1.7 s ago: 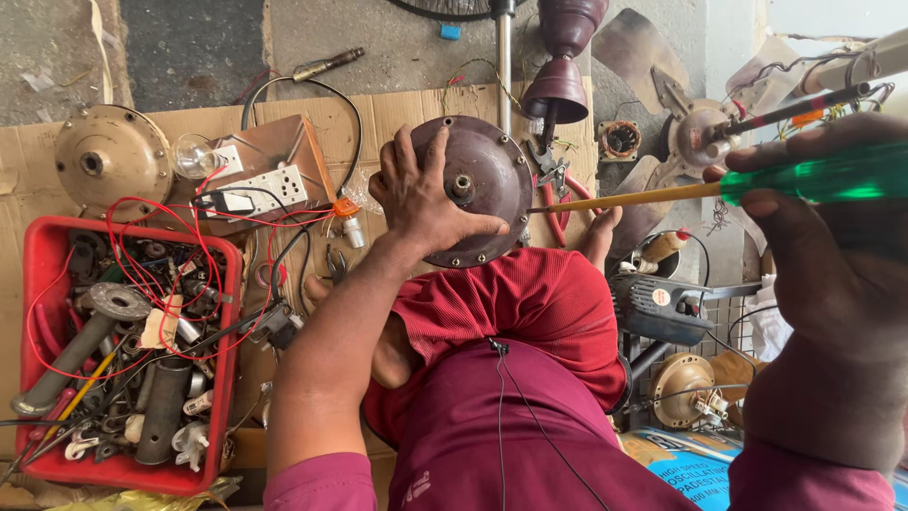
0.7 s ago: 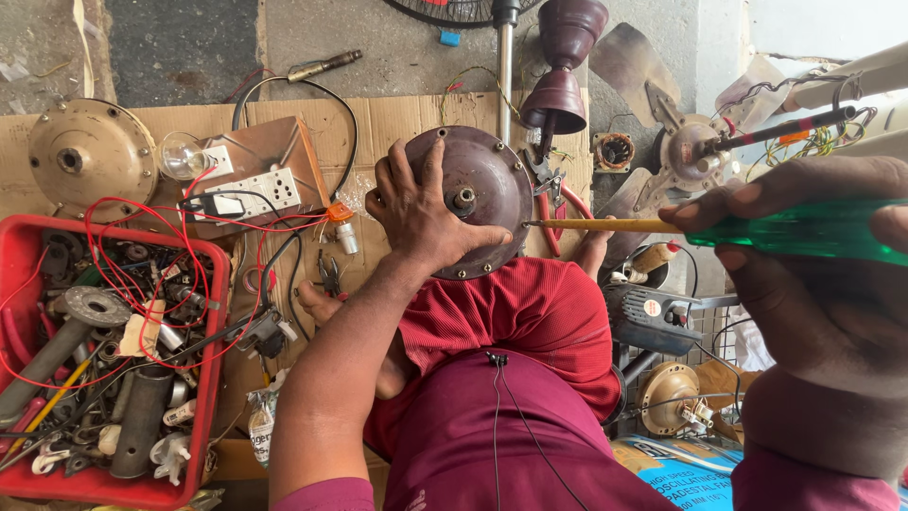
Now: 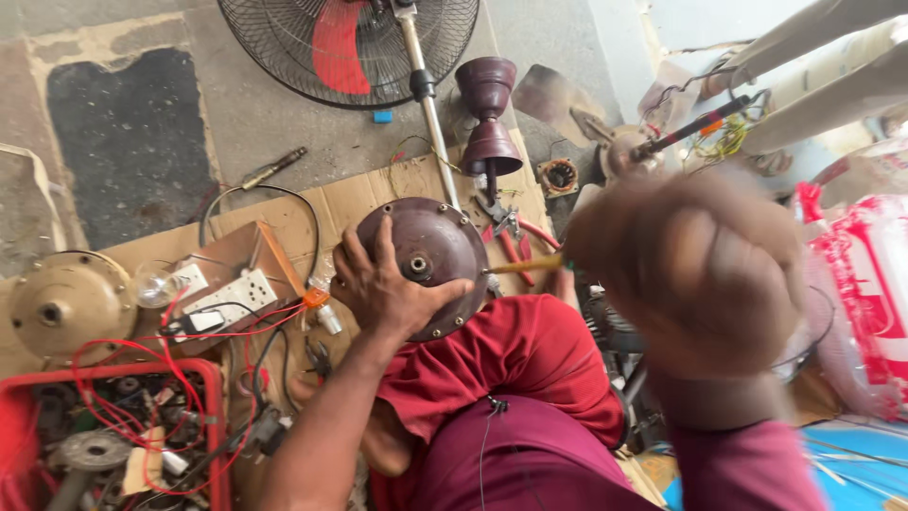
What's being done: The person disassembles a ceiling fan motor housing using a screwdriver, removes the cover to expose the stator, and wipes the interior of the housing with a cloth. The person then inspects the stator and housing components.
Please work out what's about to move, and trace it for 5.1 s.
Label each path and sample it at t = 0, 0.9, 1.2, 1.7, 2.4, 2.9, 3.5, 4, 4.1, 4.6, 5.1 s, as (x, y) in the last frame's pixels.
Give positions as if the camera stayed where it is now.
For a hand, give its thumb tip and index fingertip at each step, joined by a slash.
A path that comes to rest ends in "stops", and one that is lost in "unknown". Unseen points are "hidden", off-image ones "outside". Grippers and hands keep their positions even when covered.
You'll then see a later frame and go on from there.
green-handled screwdriver: (553, 263) (622, 281) (571, 226) (576, 232) (570, 188) (571, 172) (572, 179) (579, 191) (582, 196) (579, 186) (667, 157)
left hand: (464, 285)/(382, 212) (460, 285)/(375, 213) (460, 284)/(378, 215) (462, 284)/(381, 212) (464, 285)/(383, 215) (467, 285)/(384, 213) (465, 285)/(382, 212) (457, 289)/(383, 203) (456, 281)/(389, 182) (456, 274)/(389, 197) (451, 258)/(354, 207)
right hand: (667, 223)/(642, 249) (603, 244)/(561, 317) (617, 153)/(564, 175) (600, 211)/(553, 193) (526, 239)/(526, 205) (542, 237)/(537, 195) (521, 231)/(523, 197) (541, 265)/(537, 218) (521, 252)/(523, 219) (537, 232)/(534, 184) (745, 118)/(702, 114)

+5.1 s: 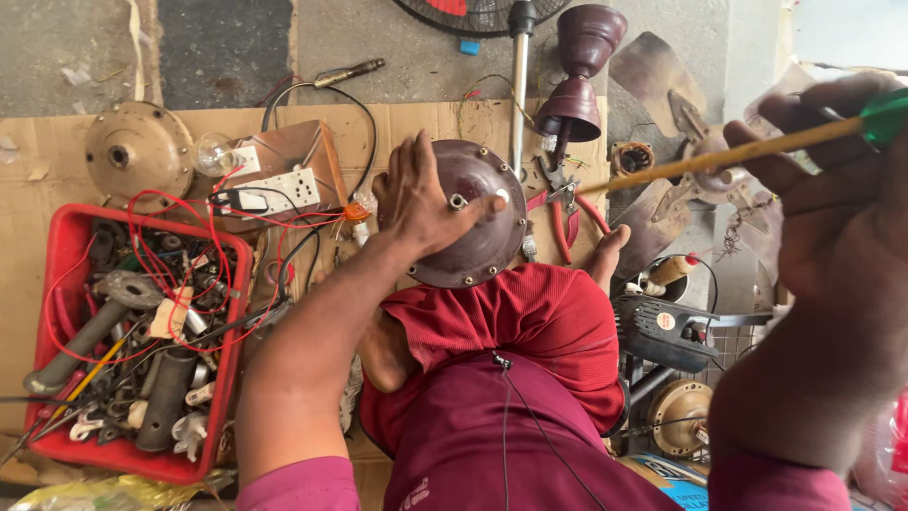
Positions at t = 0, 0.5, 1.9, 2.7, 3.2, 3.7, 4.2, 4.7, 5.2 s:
green-handled screwdriver: (780, 145) (680, 168) (511, 126) (657, 123) (674, 99) (659, 103) (634, 101) (637, 111) (809, 249)
left hand: (498, 207)/(416, 129) (485, 200)/(407, 139) (494, 208)/(404, 139) (414, 134)/(403, 136) (552, 247)/(534, 230) (527, 230)/(513, 192) (522, 232)/(515, 194) (521, 221)/(520, 192) (526, 201)/(519, 204)
right hand: (898, 116)/(843, 103) (752, 163)/(782, 126) (724, 74)/(655, 70) (588, 171)/(615, 141) (602, 159)/(615, 114) (557, 169)/(583, 113) (560, 162)/(577, 110) (559, 172)/(578, 125) (779, 250)/(813, 237)

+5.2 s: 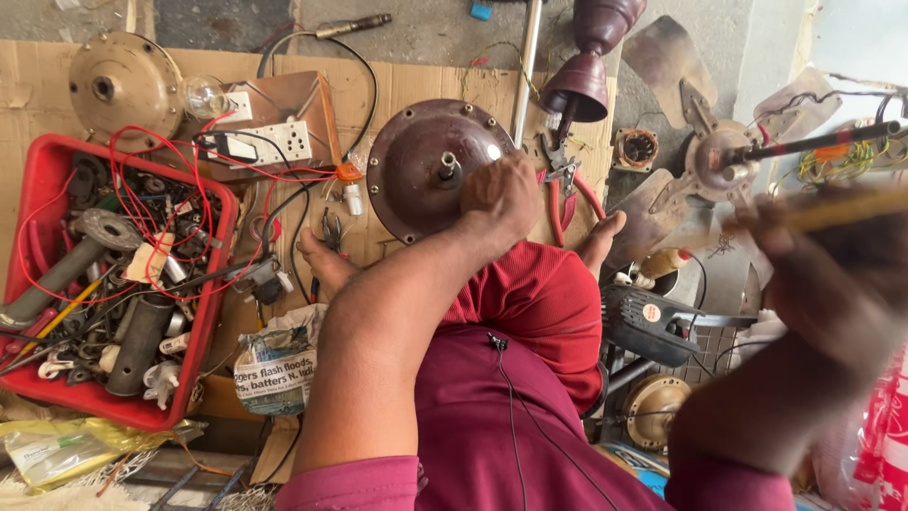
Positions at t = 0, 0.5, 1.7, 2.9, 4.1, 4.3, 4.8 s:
green-handled screwdriver: (809, 216) (589, 319) (518, 322) stops
maroon motor cover with yellow inner ring: (441, 172) (441, 172) (441, 172) (446, 212) hidden hidden hidden
maroon motor housing with copper stator and shaft: (447, 166) (447, 166) (447, 166) (442, 227) (423, 61) (425, 59) outside
left hand: (524, 176)/(517, 179) (536, 157)/(518, 160) (318, 210)/(322, 213) (336, 180)/(408, 143) (400, 57)/(359, 45) (400, 60)/(378, 52) outside
right hand: (774, 237)/(811, 225) (614, 368)/(597, 332) (568, 312)/(564, 301) (503, 121)/(490, 118) (427, 25)/(458, 6) (437, 26)/(461, 27) outside

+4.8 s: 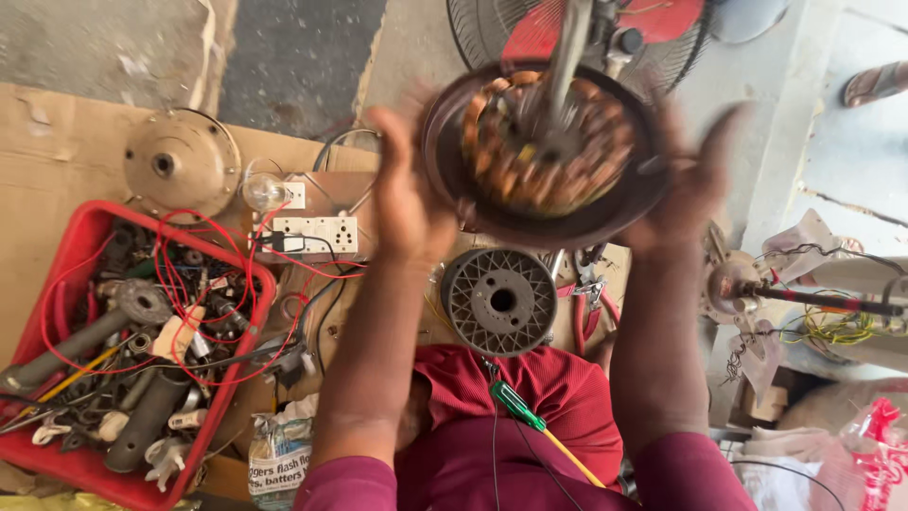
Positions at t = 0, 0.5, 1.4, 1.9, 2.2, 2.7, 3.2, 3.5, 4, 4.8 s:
maroon motor housing with copper stator and shaft: (545, 153) (516, 281) (471, 323) (483, 331) (484, 332) (493, 326) stops
left hand: (387, 116)/(447, 83) (472, 287)/(471, 249) (434, 333)/(424, 291) (443, 336)/(432, 292) (442, 333)/(430, 291) (454, 321)/(435, 278) stops
right hand: (738, 117)/(640, 84) (630, 281)/(570, 257) (563, 330)/(499, 325) (544, 364)/(532, 333) (552, 386)/(539, 338) (574, 390)/(546, 343) (604, 357)/(589, 323) (616, 353)/(593, 311) (599, 359)/(568, 304) (604, 334)/(561, 297)

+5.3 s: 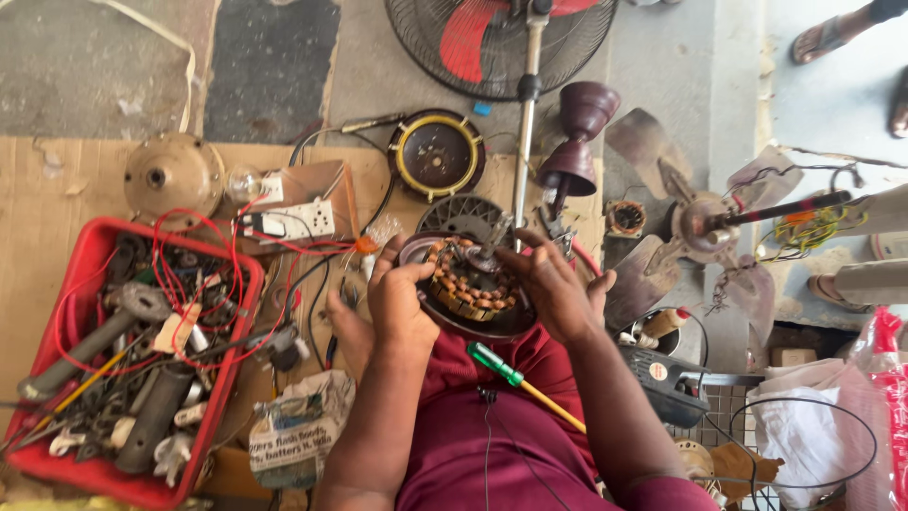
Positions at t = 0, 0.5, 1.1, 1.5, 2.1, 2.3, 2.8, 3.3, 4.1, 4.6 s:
left hand: (427, 266)/(404, 236) (424, 268)/(403, 236) (420, 272)/(400, 240) (414, 278)/(399, 243) (402, 276)/(407, 252) (399, 274)/(406, 253) (400, 267)/(408, 256) (398, 268)/(402, 250) (405, 269)/(407, 250) (396, 278)/(410, 263)
right hand: (547, 250)/(520, 233) (554, 262)/(527, 238) (578, 267)/(562, 253) (526, 308)/(515, 296) (520, 311)/(508, 303) (558, 293)/(551, 275) (680, 288)/(599, 259) (526, 321)/(517, 315) (494, 310)/(492, 295) (522, 309)/(516, 288)

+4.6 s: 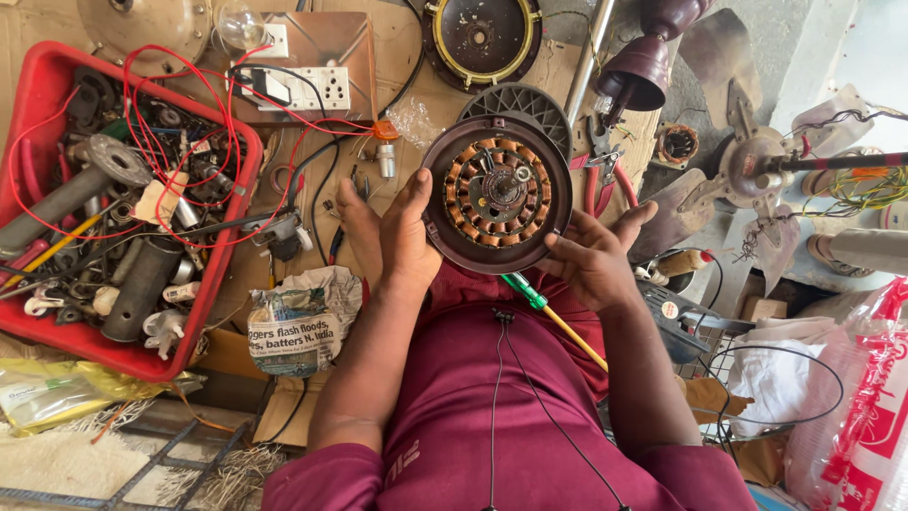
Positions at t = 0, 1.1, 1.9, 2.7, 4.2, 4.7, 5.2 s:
maroon motor housing with copper stator and shaft: (495, 194) (507, 179) (507, 179) (509, 180) (516, 198) stops
left hand: (421, 177)/(436, 161) (456, 220)/(463, 208) (459, 219)/(467, 209) (444, 205)/(450, 194) (398, 236)/(387, 230) stops
right hand: (556, 231)/(549, 206) (533, 236)/(576, 168) (531, 244)/(574, 147) (567, 228)/(579, 201) (572, 245)/(560, 227) (575, 242)/(562, 226) (573, 237)/(562, 223)

